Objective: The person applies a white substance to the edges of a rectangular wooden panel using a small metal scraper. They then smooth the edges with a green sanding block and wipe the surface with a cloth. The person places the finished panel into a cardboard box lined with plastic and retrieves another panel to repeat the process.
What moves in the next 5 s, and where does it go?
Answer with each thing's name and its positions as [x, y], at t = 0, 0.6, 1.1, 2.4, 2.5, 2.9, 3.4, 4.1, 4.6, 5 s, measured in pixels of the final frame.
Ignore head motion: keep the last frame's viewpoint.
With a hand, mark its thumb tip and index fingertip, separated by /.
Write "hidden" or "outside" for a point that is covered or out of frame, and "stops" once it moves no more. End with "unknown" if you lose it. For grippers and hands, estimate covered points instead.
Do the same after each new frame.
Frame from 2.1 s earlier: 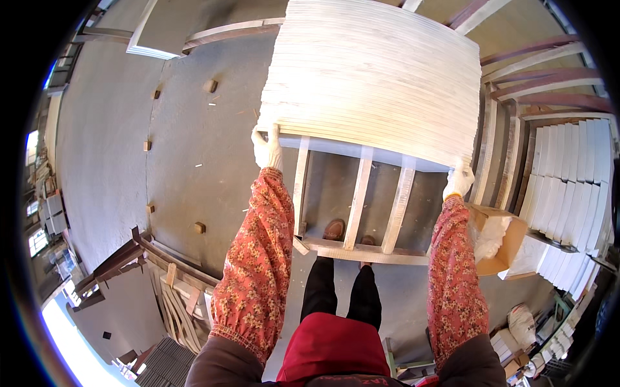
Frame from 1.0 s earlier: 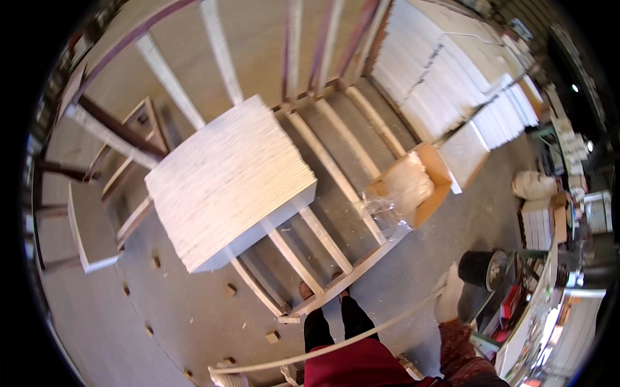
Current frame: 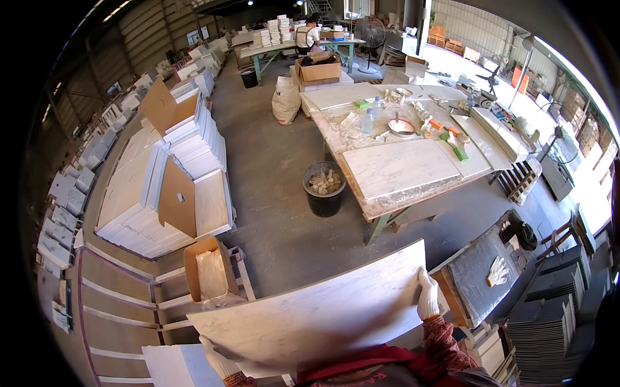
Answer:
white marble panel: [315, 315] [396, 216] [396, 188] [398, 178] [398, 178] [399, 173] [396, 173] [399, 171] [400, 184] [400, 169]
left hand: [200, 340]/[208, 330] [306, 200]/[310, 207] [336, 183]/[333, 196] [339, 192]/[332, 197] [339, 190]/[335, 197] [346, 190]/[342, 196] [310, 234]/[312, 238] [350, 187]/[336, 184] [335, 189]/[327, 194] [335, 198]/[325, 202]
right hand: [421, 269]/[410, 276] [488, 215]/[480, 221] [466, 178]/[462, 184] [451, 194]/[449, 199] [451, 191]/[449, 196] [448, 172]/[455, 176] [367, 194]/[361, 182] [445, 167]/[450, 163] [356, 191]/[349, 179] [424, 150]/[426, 143]

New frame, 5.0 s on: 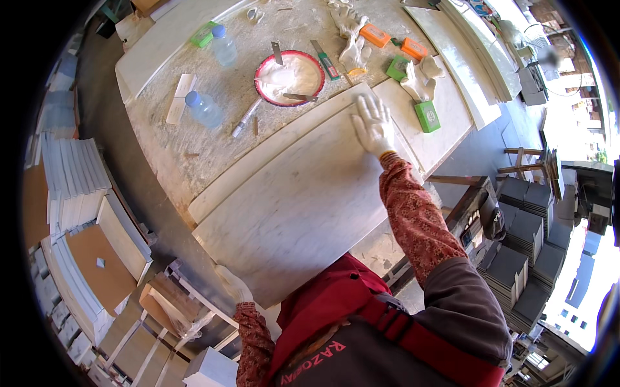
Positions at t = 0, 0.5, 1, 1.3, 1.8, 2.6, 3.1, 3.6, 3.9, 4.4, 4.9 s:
white marble panel: [302, 198] [300, 207] [276, 220] [272, 224] [275, 227] [288, 219] [306, 204] [301, 206] [303, 204] [258, 235] [163, 323]
left hand: [220, 269]/[212, 263] [231, 268]/[225, 261] [240, 263]/[234, 248] [244, 265]/[238, 246] [245, 264]/[241, 245] [234, 261]/[220, 248] [240, 257]/[217, 252] [218, 217]/[200, 209] [219, 215]/[202, 207] [174, 249]/[186, 252] [123, 344]/[120, 336]
right hand: [352, 120]/[358, 100] [384, 188]/[399, 173] [266, 294]/[263, 272] [270, 302]/[268, 281] [271, 301]/[267, 281] [305, 248]/[306, 224] [412, 165]/[422, 161] [405, 201]/[396, 203] [398, 192]/[386, 194] [373, 191]/[358, 189] [230, 235]/[228, 231]

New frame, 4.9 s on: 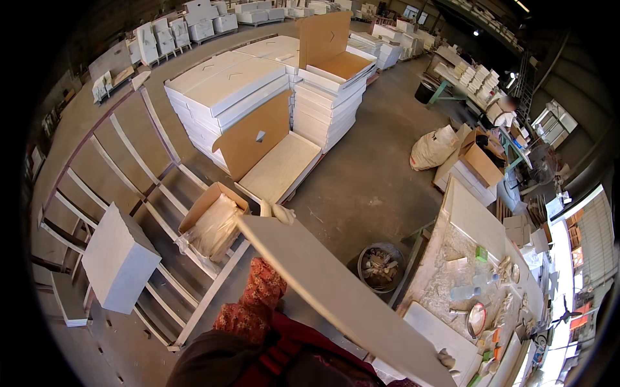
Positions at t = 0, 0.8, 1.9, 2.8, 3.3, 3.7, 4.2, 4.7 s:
white marble panel: [334, 295] [312, 170] [291, 160] [278, 167] [273, 172] stops
left hand: [259, 204]/[283, 211] [227, 182]/[238, 183] [252, 197]/[257, 205] [261, 199]/[260, 202] [303, 213]/[306, 217] [292, 191]/[292, 196] [294, 263]/[295, 265] [334, 311]/[332, 311]
right hand: [440, 340]/[427, 335] [377, 165]/[372, 164] [326, 137]/[328, 144] [310, 144]/[313, 148] [307, 148]/[312, 149] [307, 147]/[309, 146] [304, 169]/[307, 165] [253, 225]/[258, 224]

